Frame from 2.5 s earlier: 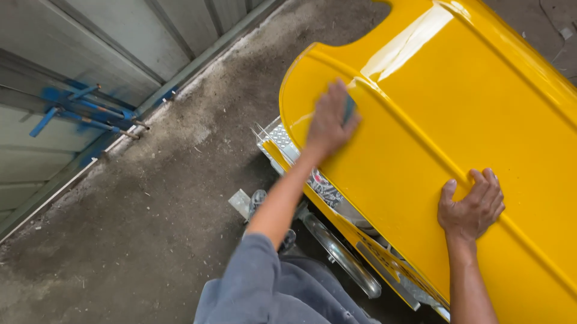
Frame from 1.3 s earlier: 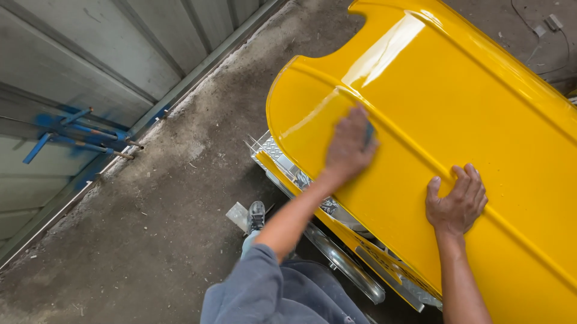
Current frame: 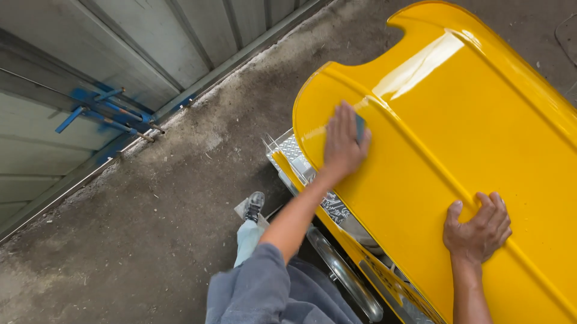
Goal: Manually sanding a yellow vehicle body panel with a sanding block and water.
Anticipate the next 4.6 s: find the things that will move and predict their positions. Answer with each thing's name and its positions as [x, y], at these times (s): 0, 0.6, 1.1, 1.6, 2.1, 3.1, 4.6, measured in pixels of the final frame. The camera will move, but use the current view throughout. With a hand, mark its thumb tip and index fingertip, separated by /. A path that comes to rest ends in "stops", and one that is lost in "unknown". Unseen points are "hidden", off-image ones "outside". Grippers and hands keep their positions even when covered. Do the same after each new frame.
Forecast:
blue-gray sandpaper pad: [353, 128] [325, 95] [322, 131] [402, 193] [391, 189] [384, 171] [337, 129]
left hand: [366, 127]/[346, 101] [340, 105]/[322, 81] [339, 130]/[321, 104] [401, 196]/[397, 162] [391, 194]/[390, 160] [382, 190]/[389, 158] [352, 144]/[336, 115]
right hand: [460, 203]/[477, 200] [460, 213]/[476, 210] [456, 217]/[471, 215] [433, 225]/[462, 222] [433, 228]/[462, 223] [425, 230]/[451, 224] [428, 230]/[448, 224]

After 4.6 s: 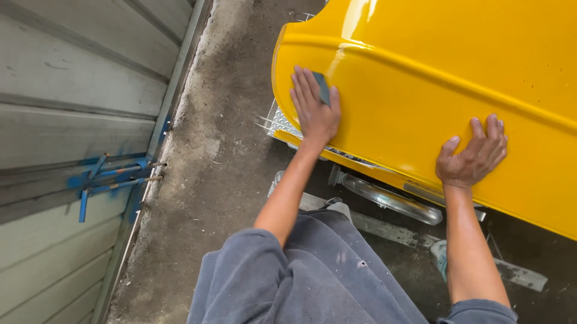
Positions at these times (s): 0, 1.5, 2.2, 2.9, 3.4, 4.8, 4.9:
blue-gray sandpaper pad: [317, 88] [352, 105] [311, 91] [299, 84] [317, 80] [379, 132] [379, 132]
left hand: [340, 95]/[309, 75] [361, 94]/[320, 94] [329, 83]/[292, 84] [324, 79]/[289, 78] [340, 75]/[303, 69] [406, 177]/[458, 177] [402, 172]/[459, 179]
right hand: [454, 139]/[472, 124] [446, 119]/[458, 101] [444, 117]/[457, 99] [448, 116]/[459, 98] [450, 118]/[462, 99] [491, 131]/[504, 114] [486, 130]/[500, 115]

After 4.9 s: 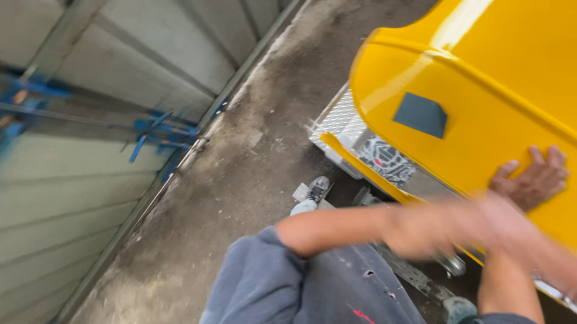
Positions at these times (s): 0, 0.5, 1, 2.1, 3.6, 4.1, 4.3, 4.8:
blue-gray sandpaper pad: [420, 115] [437, 105] [450, 115] [429, 123] [438, 131] [451, 139] [421, 96] [451, 82]
left hand: [434, 155]/[485, 176] [377, 95]/[444, 106] [380, 92]/[447, 101] outside outside [370, 114]/[377, 93] [369, 100]/[369, 84] [380, 94]/[371, 74]
right hand: [515, 170]/[531, 158] [399, 134]/[423, 109] [387, 145]/[406, 114] [386, 147]/[412, 118] [388, 148]/[420, 119] [396, 173]/[423, 144] [375, 137]/[398, 107] [394, 130]/[421, 101]

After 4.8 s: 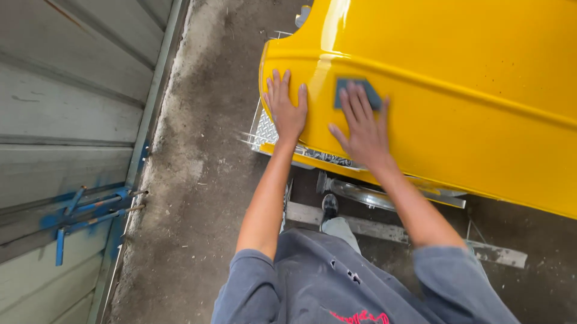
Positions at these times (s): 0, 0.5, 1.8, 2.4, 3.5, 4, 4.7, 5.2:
blue-gray sandpaper pad: [357, 95] [365, 138] [550, 168] [548, 179] [529, 152] [506, 155] [506, 155] outside
left hand: [305, 93]/[289, 75] [305, 90]/[290, 72] [305, 92]/[293, 74] [345, 105]/[325, 80] [343, 86]/[319, 67] [336, 90]/[312, 73] [348, 89]/[325, 70] [345, 86]/[319, 69]
right hand: [331, 127]/[345, 91] [339, 167]/[358, 138] [483, 150]/[521, 145] [489, 157]/[522, 163] [474, 136]/[509, 138] outside [514, 165]/[551, 173] [561, 158]/outside

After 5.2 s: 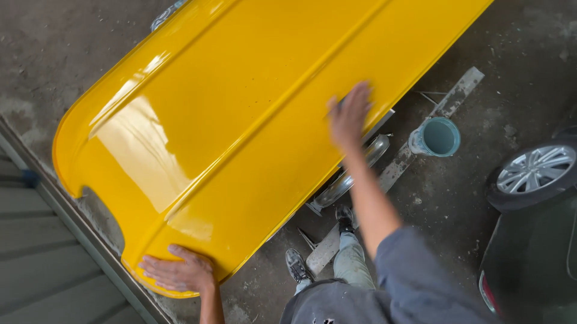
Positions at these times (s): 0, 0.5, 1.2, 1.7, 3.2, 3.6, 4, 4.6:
blue-gray sandpaper pad: [348, 105] [315, 144] [357, 89] [320, 109] [266, 155] [277, 144] [267, 154] [310, 108]
right hand: [331, 101]/[359, 81] [296, 141]/[329, 119] [334, 88]/[361, 64] [302, 103]/[333, 81] [255, 161]/[268, 126] [264, 150]/[281, 117] [253, 165]/[266, 131] [289, 109]/[313, 83]

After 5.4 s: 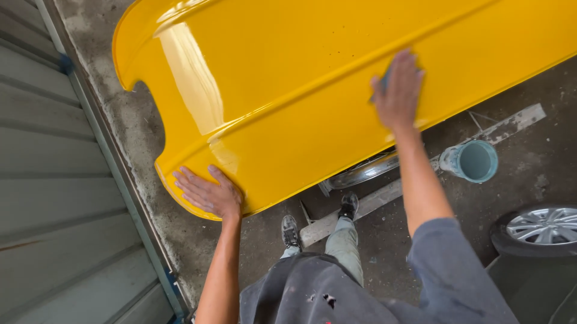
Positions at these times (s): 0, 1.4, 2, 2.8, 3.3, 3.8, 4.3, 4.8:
blue-gray sandpaper pad: [394, 79] [426, 92] [383, 117] [361, 112] [331, 118] [362, 104] [408, 105] [432, 79]
left hand: [211, 166]/[181, 168] [207, 173]/[180, 177] [205, 173]/[177, 178] [207, 173]/[178, 175] [208, 175]/[180, 176] [207, 173]/[178, 175] [203, 173]/[175, 175] [192, 181]/[165, 186]
right hand: [373, 82]/[400, 57] [410, 79]/[452, 79] [365, 106]/[408, 97] [341, 105]/[377, 86] [300, 123]/[331, 92] [337, 115]/[363, 82] [383, 106]/[423, 85] [405, 74]/[451, 60]

